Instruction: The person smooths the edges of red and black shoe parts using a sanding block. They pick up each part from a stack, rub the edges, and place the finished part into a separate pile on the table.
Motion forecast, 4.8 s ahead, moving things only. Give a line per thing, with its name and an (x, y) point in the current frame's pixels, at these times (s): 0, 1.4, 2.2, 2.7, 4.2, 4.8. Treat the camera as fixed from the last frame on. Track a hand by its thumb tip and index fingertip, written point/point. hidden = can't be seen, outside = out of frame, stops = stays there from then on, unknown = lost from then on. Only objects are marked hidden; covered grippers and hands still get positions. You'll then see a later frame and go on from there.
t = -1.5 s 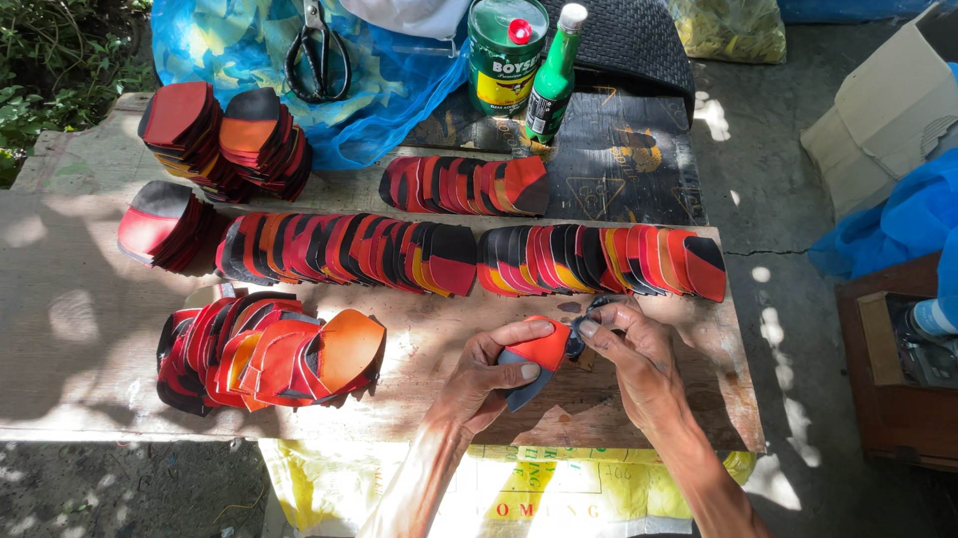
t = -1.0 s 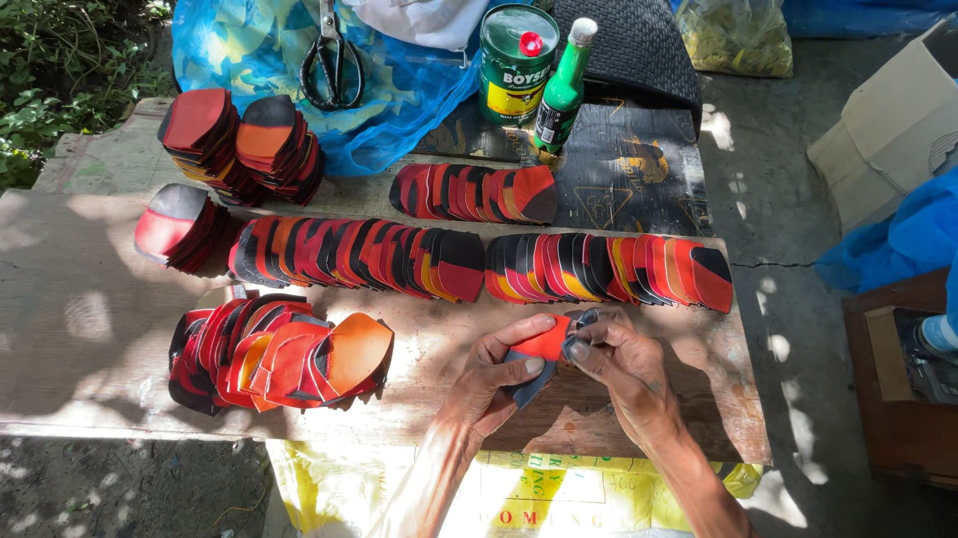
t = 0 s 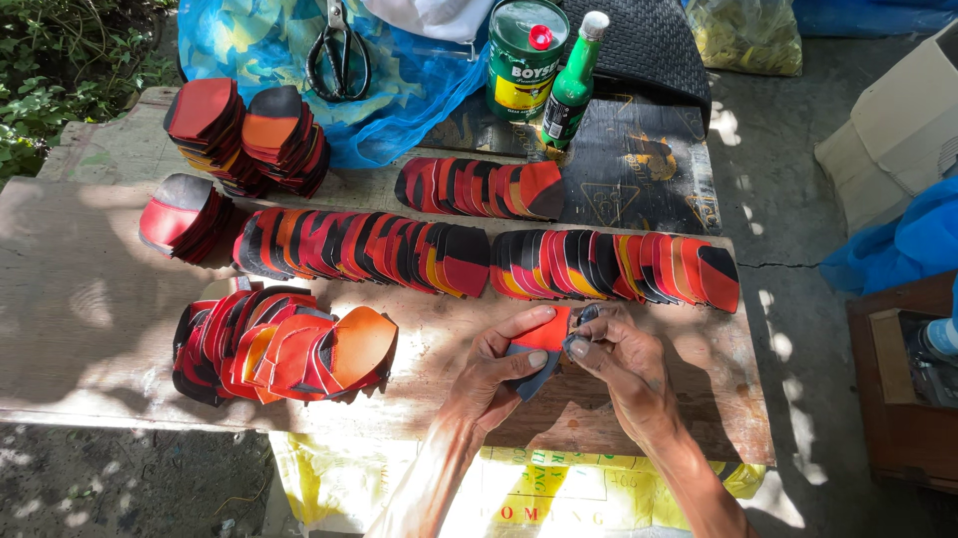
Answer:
red and blue-grey shoe part: (540, 345) (504, 331) (539, 342) (541, 349) (520, 319) (515, 309)
small dark edge-finishing tool: (570, 341) (579, 339) (573, 333) (584, 320) (550, 332) (546, 318)
left hand: (541, 360)/(549, 313) (504, 347)/(511, 300) (537, 367)/(548, 310) (534, 379)/(551, 321) (525, 350)/(527, 284) (525, 345)/(519, 269)
right hand: (579, 350)/(577, 344) (589, 341)/(583, 336) (584, 338)/(578, 331) (595, 323)/(590, 315) (557, 332)/(556, 327) (554, 327)/(554, 318)

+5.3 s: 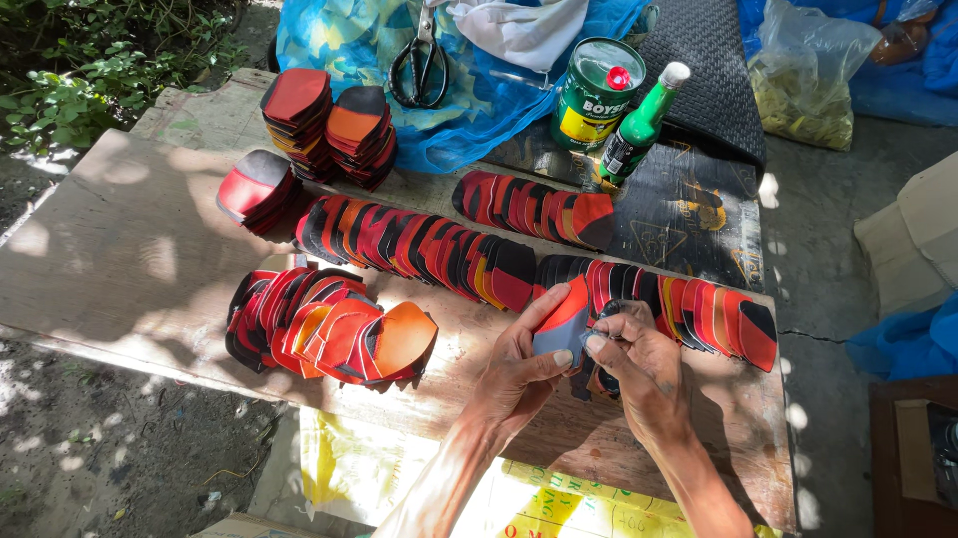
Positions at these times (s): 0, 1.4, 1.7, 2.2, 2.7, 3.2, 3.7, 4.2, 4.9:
red and blue-grey shoe part: (561, 327) (562, 346) (561, 354) (561, 358) (564, 362) (566, 356) (560, 346) (603, 225) (607, 221)
small dark edge-finishing tool: (587, 338) (598, 322) (600, 318) (611, 321) (606, 326) (601, 331) (592, 343) (628, 376) (635, 367)
left hand: (569, 360)/(563, 292) (567, 369)/(571, 313) (557, 377)/(575, 322) (557, 383)/(573, 325) (556, 390)/(578, 333) (560, 381)/(580, 323) (560, 369)/(572, 314) (592, 242)/(594, 196) (619, 233)/(631, 198)
right hand: (594, 345)/(592, 337) (610, 326)/(602, 325) (614, 321)/(606, 319) (620, 329)/(621, 319) (619, 332)/(618, 322) (615, 338)/(609, 332) (604, 349)/(601, 337) (625, 381)/(636, 370) (636, 373)/(647, 361)

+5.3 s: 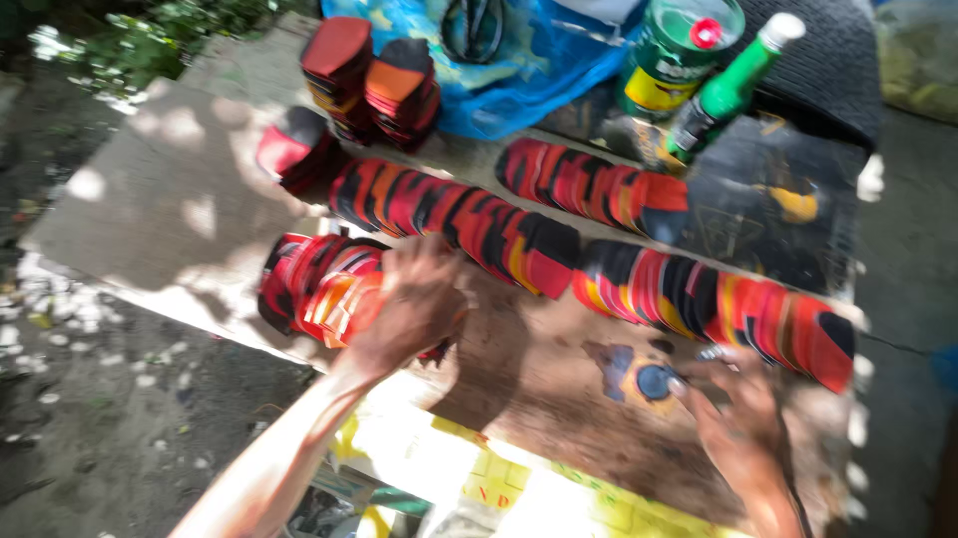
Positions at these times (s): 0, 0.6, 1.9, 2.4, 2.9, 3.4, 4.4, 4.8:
orange shoe part: (441, 330) (470, 347) (604, 386) (602, 388) (602, 380) (603, 368) (589, 352) (540, 363)
small dark edge-finishing tool: (674, 381) (646, 372) (644, 358) (643, 358) (625, 378) (618, 382) (645, 388) (639, 363)
left hand: (469, 299)/(461, 262) (471, 329)/(473, 305) (601, 391)/(619, 349) (600, 394)/(617, 353) (597, 387)/(614, 344) (600, 381)/(619, 326) (592, 379)/(600, 307) (540, 390)/(553, 318)
right hand: (677, 385)/(685, 368) (663, 381)/(645, 364) (654, 365)/(653, 356) (653, 367)/(654, 357) (634, 385)/(629, 374) (627, 388)/(624, 375) (645, 396)/(659, 386) (655, 372)/(647, 356)

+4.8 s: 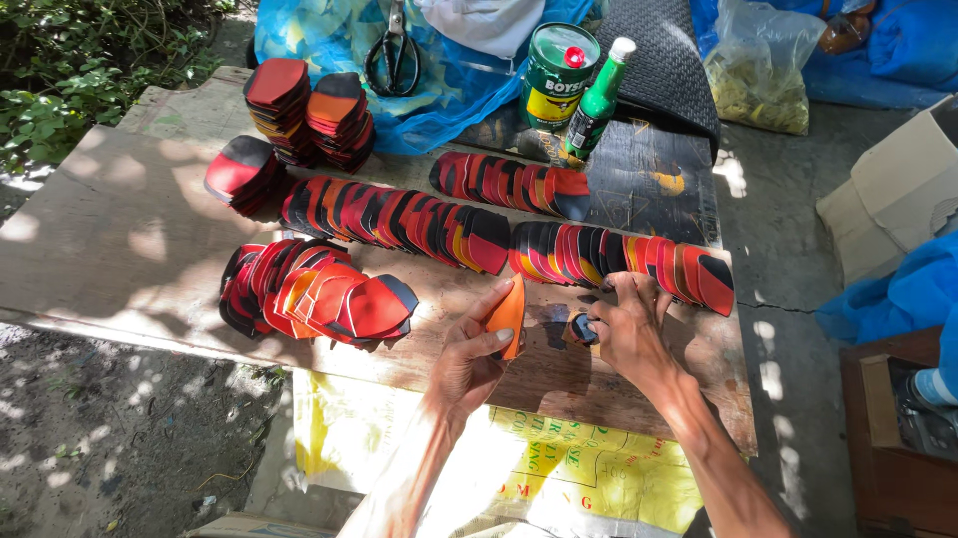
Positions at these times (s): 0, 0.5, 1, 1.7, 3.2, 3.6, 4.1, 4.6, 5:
orange shoe part: (506, 317) (545, 324) (557, 313) (553, 309) (563, 342) (564, 348) (561, 328) (555, 313) (557, 318)
small dark edge-finishing tool: (587, 323) (599, 316) (574, 346) (574, 340) (593, 311) (599, 308) (588, 324) (574, 349) (610, 339)
left hand: (509, 337)/(511, 284) (543, 346)/(555, 287) (561, 332)/(565, 279) (555, 325)/(559, 275) (560, 367)/(573, 311) (558, 373)/(574, 318) (564, 348)/(573, 297) (560, 327)/(558, 281) (556, 324)/(560, 285)
right hand: (600, 328)/(592, 315) (603, 323)/(604, 314) (574, 357)/(580, 348) (573, 352)/(578, 341) (603, 318)/(599, 315) (612, 313)/(602, 312) (597, 332)/(591, 329) (576, 358)/(575, 352) (615, 349)/(618, 342)

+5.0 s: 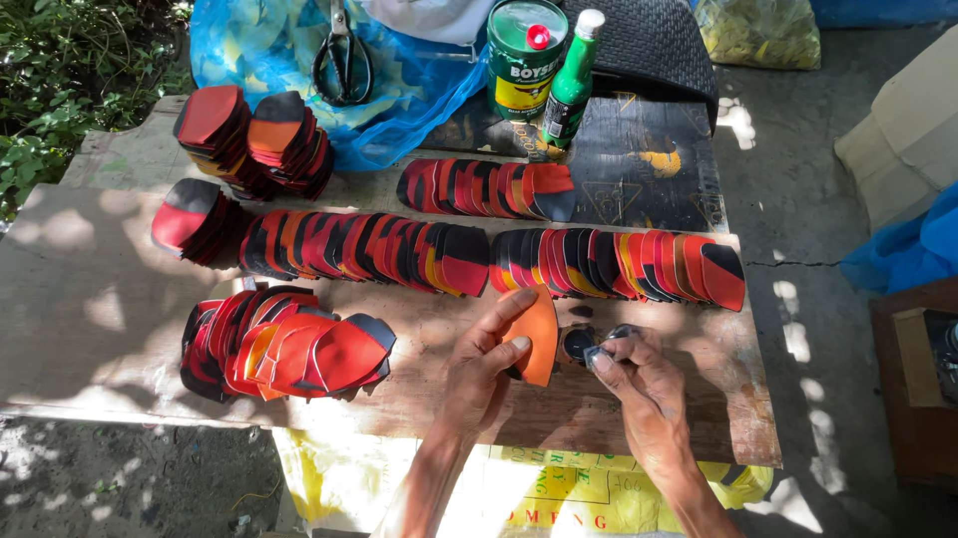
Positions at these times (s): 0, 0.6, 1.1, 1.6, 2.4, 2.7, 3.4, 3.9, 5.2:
orange shoe part: (534, 335) (581, 184) (560, 191) stops
red shoe part with dark tip: (350, 351) (350, 351) (350, 351) (376, 338) (388, 351) (497, 364) (534, 375) (535, 374) (534, 354)
small dark edge-finishing tool: (593, 354) (594, 335) (598, 334) (582, 336) (598, 345) (562, 342) (569, 329) (571, 337) (564, 342)
left hand: (532, 345)/(534, 298) (573, 184)/(576, 152) (551, 188)/(556, 146) (396, 344)/(383, 293) (376, 357)/(392, 346) (500, 368)/(498, 332) (535, 381)/(543, 337) (538, 378)/(545, 333) (536, 362)/(541, 311)
right hand: (599, 366)/(603, 356) (592, 344)/(600, 330) (598, 341)/(607, 324) (586, 345)/(583, 333) (605, 357)/(601, 341) (565, 351)/(569, 343) (580, 334)/(574, 331) (580, 342)/(576, 335) (574, 347)/(571, 341)

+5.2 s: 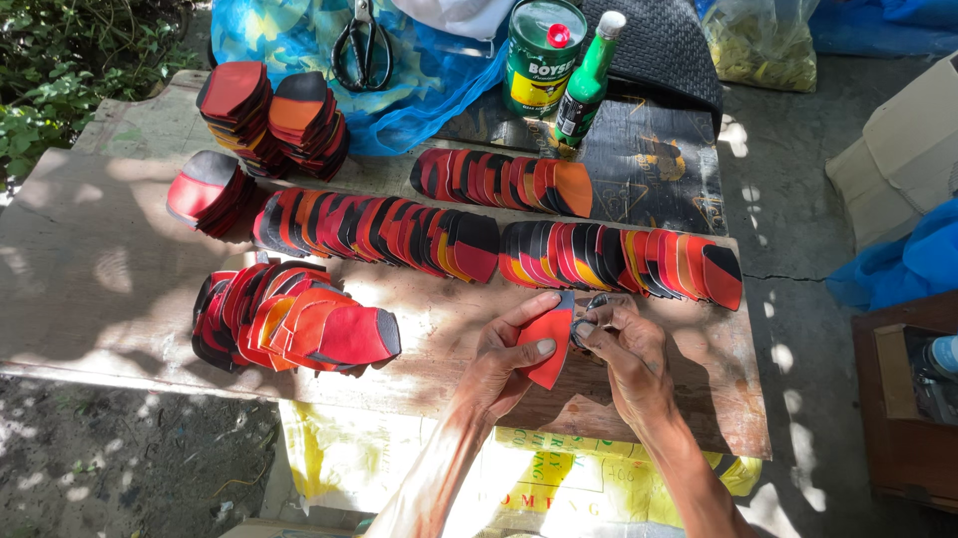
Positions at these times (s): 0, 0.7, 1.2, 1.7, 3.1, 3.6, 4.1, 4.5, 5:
red shoe part with dark tip: (546, 338) (550, 323) (548, 312) (542, 308) (557, 251) (598, 200) (585, 188) stops
crimson shoe part with black tip: (359, 335) (359, 335) (359, 335) (359, 335) (359, 335) (359, 335) (359, 335) (381, 335) (470, 327)
small dark edge-finishing tool: (576, 327) (580, 322) (570, 345) (563, 353) (605, 335) (616, 327) (595, 328) (594, 329) (576, 318)
left hand: (550, 345)/(554, 298) (556, 348)/(558, 282) (555, 333)/(553, 274) (549, 326)/(544, 271) (548, 252)/(559, 214) (590, 192)/(597, 177) (513, 232)/(514, 199) (373, 325)/(373, 311) (466, 313)/(449, 281)
right hand: (587, 333)/(584, 327) (589, 328)/(583, 324) (572, 352)/(573, 346) (567, 363)/(570, 353) (605, 344)/(608, 343) (614, 331)/(619, 329) (603, 336)/(600, 322) (603, 339)/(602, 326) (580, 326)/(587, 315)

